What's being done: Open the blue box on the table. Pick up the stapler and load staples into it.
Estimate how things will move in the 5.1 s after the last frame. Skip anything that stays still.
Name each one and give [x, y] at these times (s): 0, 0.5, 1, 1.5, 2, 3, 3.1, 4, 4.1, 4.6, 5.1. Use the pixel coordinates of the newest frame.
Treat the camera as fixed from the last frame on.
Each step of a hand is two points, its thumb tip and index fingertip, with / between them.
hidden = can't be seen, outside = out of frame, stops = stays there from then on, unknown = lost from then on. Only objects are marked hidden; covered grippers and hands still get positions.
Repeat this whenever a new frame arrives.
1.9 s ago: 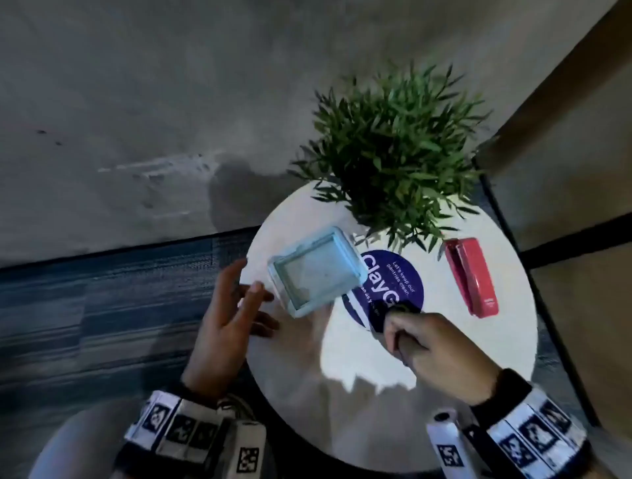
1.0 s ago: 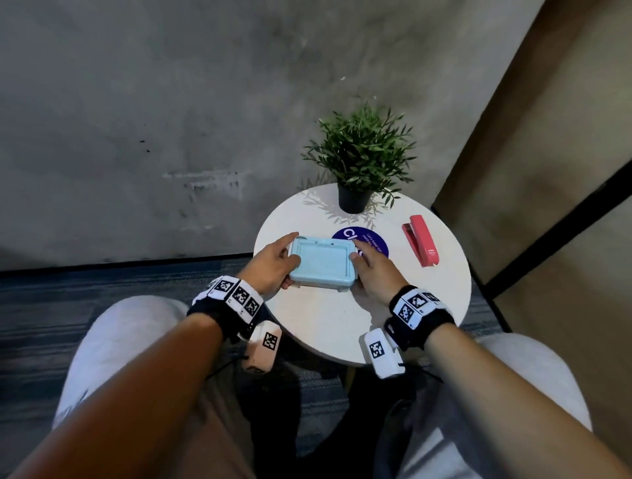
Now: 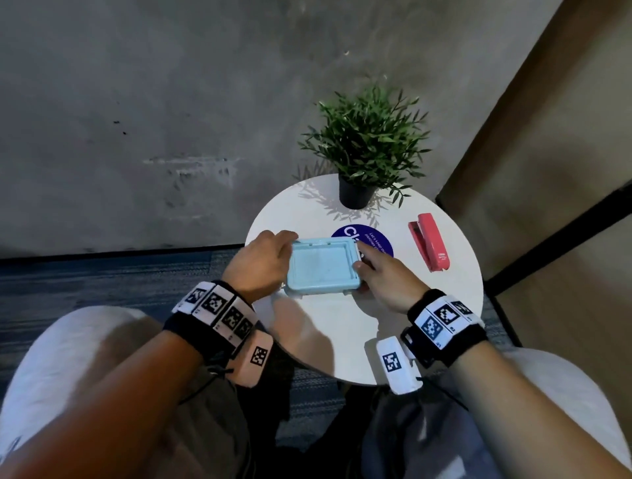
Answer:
light blue box lid: [322, 264] [320, 268] [319, 268] [319, 268] [320, 269] [315, 218] [315, 217] [316, 231] [317, 231] [318, 223] [318, 223]
clear plastic box of staples: [322, 291] hidden hidden hidden hidden [318, 281] [319, 282] [321, 286] [321, 286] [330, 276] [330, 276]
left hand: [296, 246]/[297, 242] [309, 303]/[301, 236] [310, 302]/[303, 237] [305, 300]/[301, 233] [308, 302]/[303, 239] [316, 239]/[297, 227] [318, 236]/[299, 225] [309, 236]/[292, 244] [309, 236]/[295, 232] [309, 242]/[298, 253] [333, 291]/[317, 291]
right hand: [355, 261]/[343, 245] [351, 268]/[348, 241] [358, 268]/[345, 241] [346, 294]/[355, 237] [336, 308]/[352, 232] [333, 295]/[347, 243] [334, 295]/[348, 243] [336, 297]/[351, 244] [336, 296]/[351, 244] [359, 259]/[368, 239] [423, 246]/[444, 242]

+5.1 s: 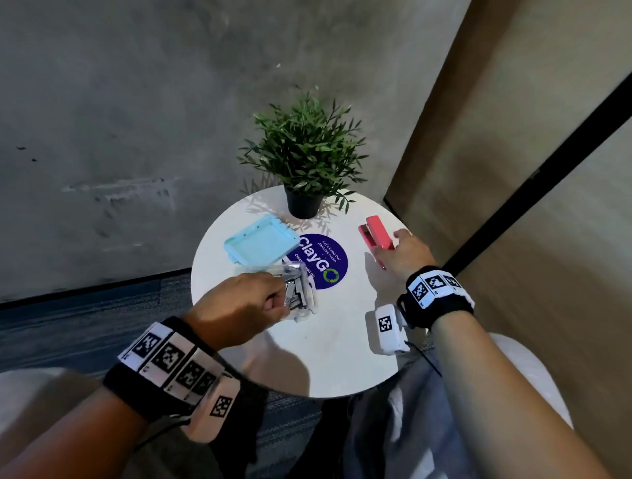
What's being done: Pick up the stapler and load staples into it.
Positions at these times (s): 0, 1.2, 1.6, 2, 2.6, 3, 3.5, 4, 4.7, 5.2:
red stapler: [377, 238] [324, 267] [323, 265] [318, 242] [313, 268] [334, 258] [344, 247] [346, 249] [321, 274] [320, 276]
strip of staples: hidden hidden hidden hidden hidden hidden hidden [279, 254] [273, 227] [270, 234]
left hand: [290, 306]/[273, 309] [308, 250]/[314, 250] [306, 242]/[312, 243] [258, 214]/[266, 213] [255, 213]/[275, 192] [275, 245]/[281, 237] [291, 273]/[292, 269] [278, 255]/[283, 249] [261, 227]/[263, 211] [255, 225]/[267, 222]
right hand: [374, 248]/[393, 241] [310, 266]/[318, 249] [307, 259]/[315, 246] [357, 227]/[365, 220] [311, 272]/[306, 279] [328, 252]/[326, 262] [340, 240]/[339, 252] [340, 245]/[345, 255] [317, 272]/[324, 279] [315, 274]/[320, 284]

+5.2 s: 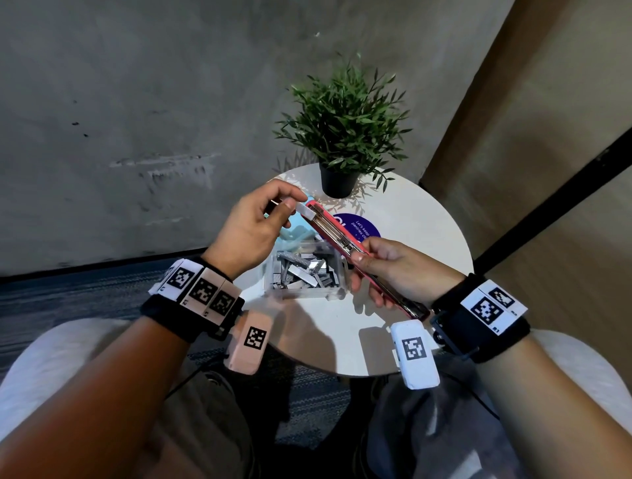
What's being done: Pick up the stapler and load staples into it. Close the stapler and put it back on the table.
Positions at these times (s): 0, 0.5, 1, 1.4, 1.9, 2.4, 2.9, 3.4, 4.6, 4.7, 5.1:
red stapler: [355, 255] [354, 257] [354, 259] [354, 261] [350, 261] [349, 258] [348, 213] [345, 219] [348, 251] [350, 252] [362, 241]
strip of staples: [305, 210] [305, 213] [307, 216] [312, 224] hidden hidden hidden hidden hidden hidden hidden
left hand: [291, 200]/[303, 198] [291, 201]/[303, 201] [296, 203]/[307, 202] [311, 220]/[306, 192] [311, 228]/[317, 212] [314, 241]/[315, 223] [312, 218]/[305, 211] [336, 228]/[332, 215] [328, 212]/[331, 228] [329, 210]/[333, 229] [326, 225]/[333, 229]
right hand: [349, 253]/[355, 263] [347, 255]/[353, 265] [345, 256]/[353, 267] [344, 257]/[352, 267] [343, 262]/[349, 269] [348, 258]/[341, 249] [402, 215]/[392, 188] [352, 224]/[346, 193] [346, 221]/[332, 267] [345, 222]/[330, 260] [351, 236]/[349, 236]

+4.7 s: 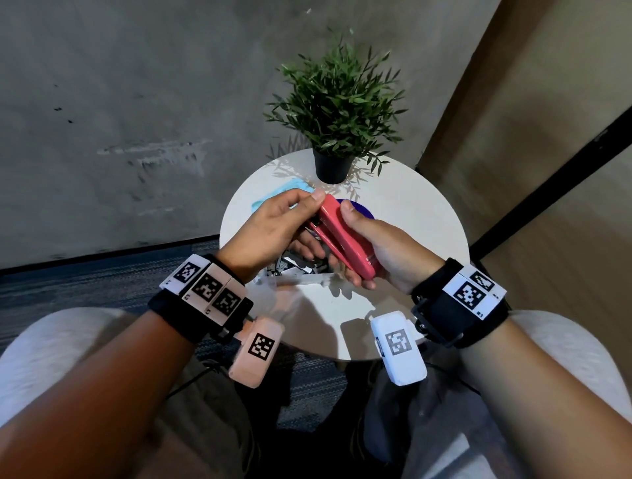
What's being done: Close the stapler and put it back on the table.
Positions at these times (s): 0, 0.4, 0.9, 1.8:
red stapler: [344, 236] [356, 225] [401, 206] [408, 212]
left hand: [322, 193]/[326, 213] [319, 209]/[326, 213] [327, 234]/[332, 233] [324, 265]/[329, 261]
right hand: [337, 205]/[323, 245] [345, 220]/[343, 221] [396, 225]/[406, 218] [408, 231]/[418, 222]

